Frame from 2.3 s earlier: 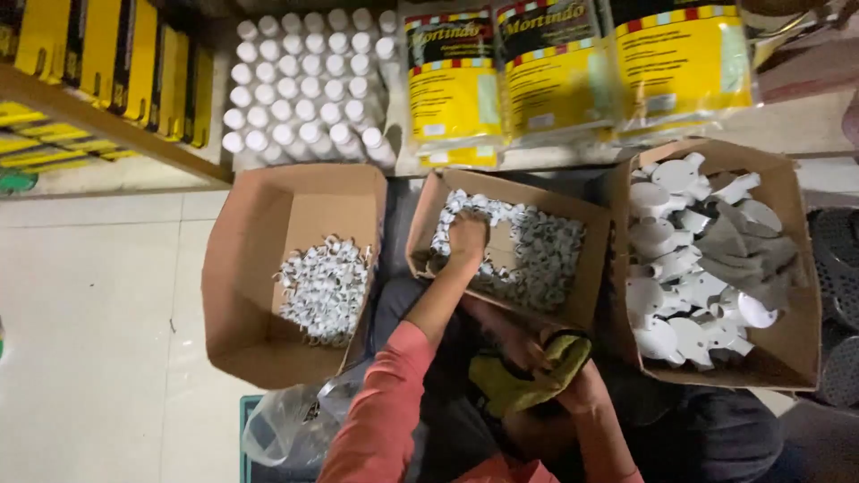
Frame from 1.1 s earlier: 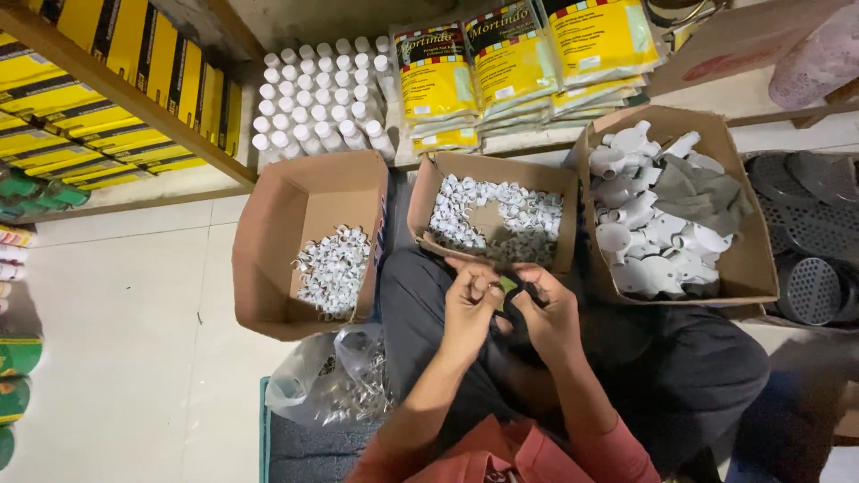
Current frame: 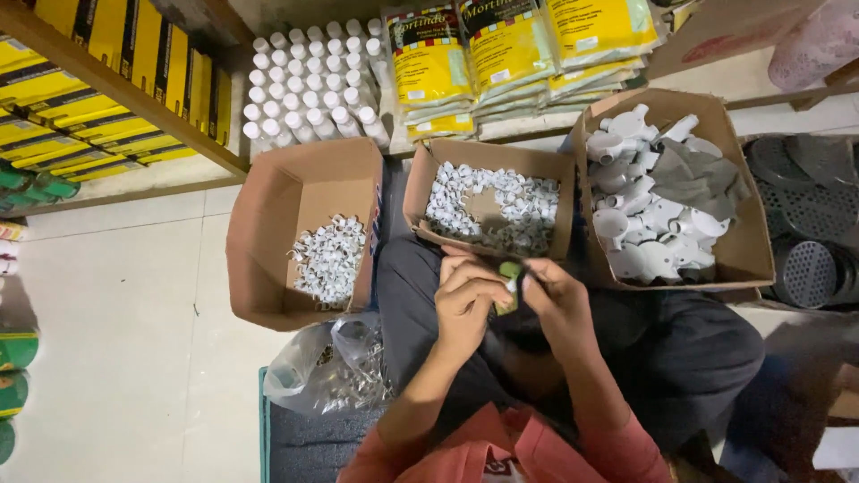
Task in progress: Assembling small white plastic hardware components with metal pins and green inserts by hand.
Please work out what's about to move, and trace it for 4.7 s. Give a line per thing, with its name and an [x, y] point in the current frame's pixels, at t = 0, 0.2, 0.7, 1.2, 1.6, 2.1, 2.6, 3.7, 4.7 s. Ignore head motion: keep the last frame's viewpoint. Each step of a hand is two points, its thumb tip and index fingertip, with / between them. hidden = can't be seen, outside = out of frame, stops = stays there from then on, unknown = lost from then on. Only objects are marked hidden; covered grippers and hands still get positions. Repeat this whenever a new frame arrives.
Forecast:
green and black cloth: [511, 288] [510, 291] [435, 302] [441, 292] [517, 288] [542, 277] [540, 275] [520, 298] [522, 289]
small white cable clip: [511, 284] [505, 295] [377, 275] [317, 288] hidden hidden hidden hidden hidden
small white cable clip: hidden hidden hidden hidden hidden hidden [484, 224] [522, 285] [520, 303]
left hand: [494, 281]/[512, 300] [497, 293]/[503, 309] [362, 281]/[369, 286] [323, 278]/[312, 273] [449, 217]/[450, 212] [445, 228]/[448, 229] [483, 229]/[483, 228] [510, 286]/[524, 300] [508, 289]/[512, 299]
right hand: [527, 280]/[515, 273] [518, 270]/[512, 275] [432, 286]/[421, 279] [451, 270]/[438, 256] [519, 259]/[509, 246] [546, 255]/[536, 245] [553, 261]/[550, 238] [544, 285]/[547, 279] [532, 287]/[533, 278]

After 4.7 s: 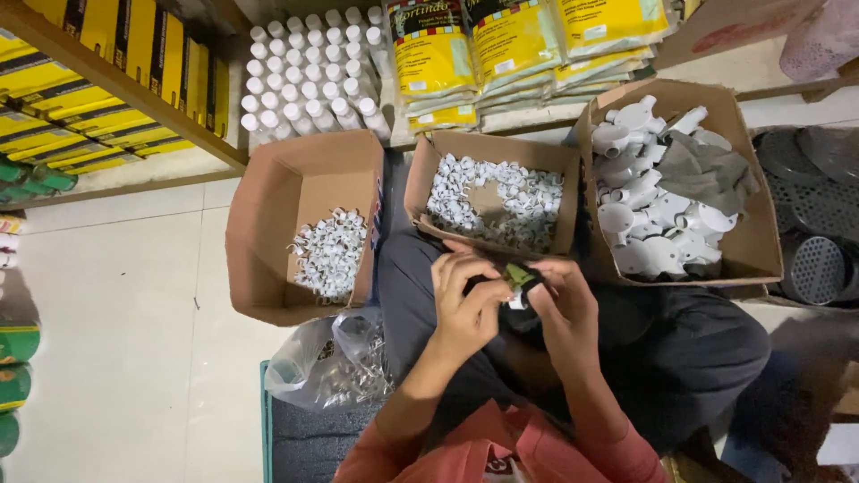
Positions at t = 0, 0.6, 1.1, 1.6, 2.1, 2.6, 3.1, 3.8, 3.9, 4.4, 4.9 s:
green and black cloth: [519, 284] [503, 290] [464, 289] [437, 281] [509, 282] [545, 281] [534, 265] [526, 350] [521, 352] [518, 352] [483, 331]
small white cable clip: [517, 299] [501, 272] [449, 276] [332, 269] hidden hidden hidden hidden hidden hidden hidden
small white cable clip: hidden hidden hidden hidden hidden hidden [508, 223] [532, 320] [515, 332] [519, 351] [472, 315]
left hand: [505, 285]/[509, 295] [492, 274]/[496, 273] [441, 275]/[440, 275] [322, 277]/[320, 280] [396, 237]/[393, 233] [463, 225]/[467, 226] [500, 219]/[504, 215] [521, 329]/[529, 307] [518, 330]/[524, 313] [517, 345]/[515, 348] [474, 311]/[467, 322]
right hand: [529, 283]/[531, 274] [520, 278]/[514, 280] [473, 271]/[470, 272] [454, 278]/[451, 280] [516, 257]/[518, 285] [575, 250]/[566, 274] [568, 250]/[566, 271] [521, 324]/[506, 316] [516, 324]/[497, 318] [516, 323]/[498, 315] [486, 315]/[475, 317]

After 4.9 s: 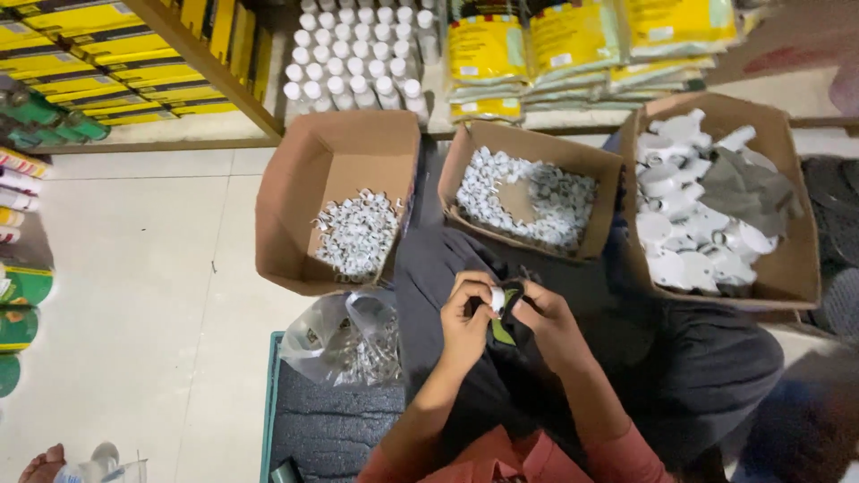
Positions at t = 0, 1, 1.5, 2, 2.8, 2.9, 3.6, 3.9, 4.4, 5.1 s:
green and black cloth: [505, 315] [522, 310] [564, 303] [560, 282] [553, 295] [549, 293] [543, 296] [528, 285] [489, 269] [542, 271]
small white cable clip: hidden hidden hidden [519, 196] [562, 252] [554, 256] [534, 284] [497, 269] [446, 248] hidden
left hand: [499, 294]/[491, 304] [438, 209]/[439, 201] [483, 213]/[486, 215] [518, 210]/[510, 177] [550, 281]/[560, 248] [540, 271]/[551, 246] [545, 279]/[542, 271] [517, 272]/[524, 272] [442, 253]/[448, 245] [402, 221]/[398, 208]
right hand: [510, 300]/[498, 301] [523, 283]/[503, 280] [575, 273]/[560, 269] [588, 243]/[580, 238] [550, 260]/[557, 270] [557, 255]/[551, 269] [558, 269]/[550, 269] [542, 267]/[532, 266] [509, 245]/[502, 247] [564, 235]/[553, 231]

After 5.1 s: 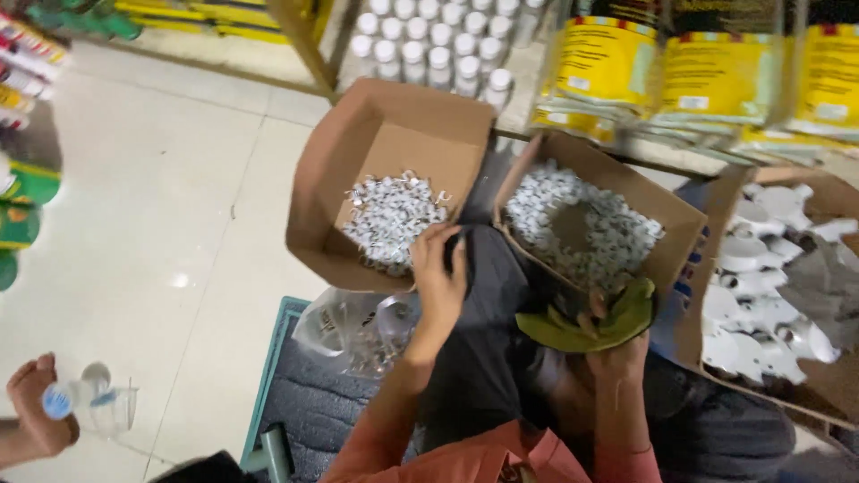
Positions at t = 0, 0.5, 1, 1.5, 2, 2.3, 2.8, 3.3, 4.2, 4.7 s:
green and black cloth: [591, 326] [638, 350] [648, 341] [613, 346] [637, 364] [621, 354] [551, 316] [555, 325] [643, 342] [642, 342]
small white cable clip: hidden hidden [580, 223] [611, 336] [648, 365] [626, 340] [528, 286] [390, 254] hidden hidden
left hand: [459, 241]/[459, 227] [544, 219]/[549, 207] [577, 217]/[578, 221] [600, 330]/[604, 347] [645, 379]/[643, 394] [617, 344]/[621, 362] [518, 294]/[527, 300] [405, 242]/[396, 244] [547, 207]/[549, 207] [591, 216]/[596, 214]
right hand: [626, 295]/[615, 288] [689, 339]/[685, 340] [663, 319]/[671, 293] [647, 345]/[623, 321] [672, 370]/[650, 374] [625, 354]/[631, 345] [575, 303]/[557, 302] [563, 295]/[560, 302] [666, 333]/[672, 331] [669, 327]/[670, 312]

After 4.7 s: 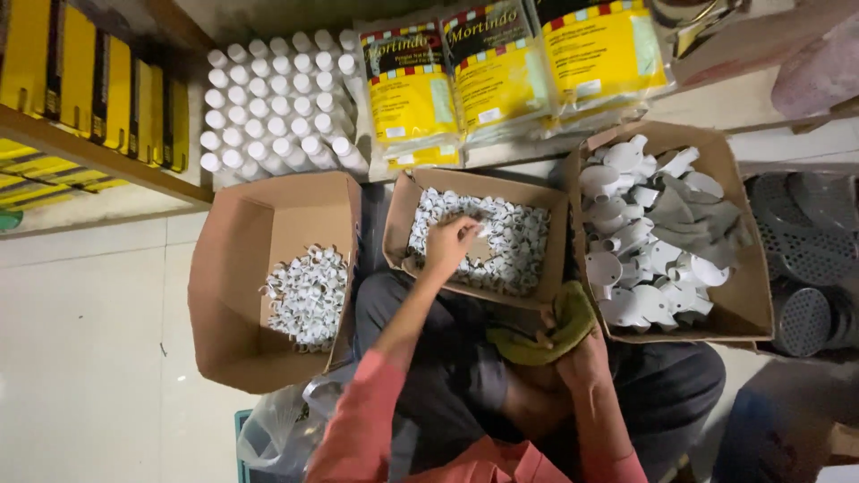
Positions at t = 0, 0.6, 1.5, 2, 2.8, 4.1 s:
green and black cloth: [550, 331] [532, 371] [515, 383] [451, 381] [481, 358] [499, 318]
small white cable clip: [481, 228] [527, 356] [511, 402] [439, 392] hidden hidden
left hand: [476, 229]/[479, 226] [510, 370]/[524, 346] [503, 396]/[506, 396] [425, 384]/[433, 382] [319, 320]/[311, 307] [487, 300]/[489, 288]
right hand: [567, 308]/[563, 294] [514, 356]/[525, 355] [525, 363]/[504, 368] [458, 370]/[449, 364] [502, 339]/[492, 327] [499, 327]/[505, 298]

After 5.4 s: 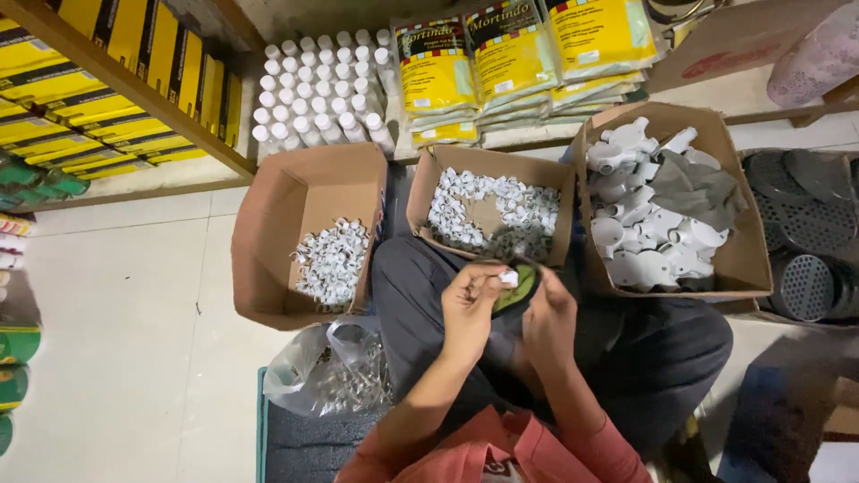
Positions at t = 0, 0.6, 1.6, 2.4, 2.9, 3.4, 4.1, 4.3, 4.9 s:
green and black cloth: [517, 286] [509, 298] [424, 301] [561, 280] [549, 263] [544, 274] [527, 297] [523, 301] [522, 292]
small white cable clip: hidden hidden hidden hidden hidden [494, 207] [529, 280] [512, 283] [518, 279]
left hand: [497, 276]/[505, 270] [499, 276]/[503, 280] [344, 275]/[334, 266] [540, 264]/[542, 254] [460, 220]/[465, 210] [497, 210]/[496, 207] [527, 300]/[534, 267] [520, 291]/[521, 265] [509, 281]/[515, 271]
right hand: [525, 284]/[523, 269] [521, 280]/[509, 305] [438, 286]/[444, 282] [573, 298]/[577, 301] [556, 284]/[560, 284] [574, 284]/[567, 286] [519, 291]/[520, 301] [512, 287]/[506, 300] [524, 281]/[518, 293]

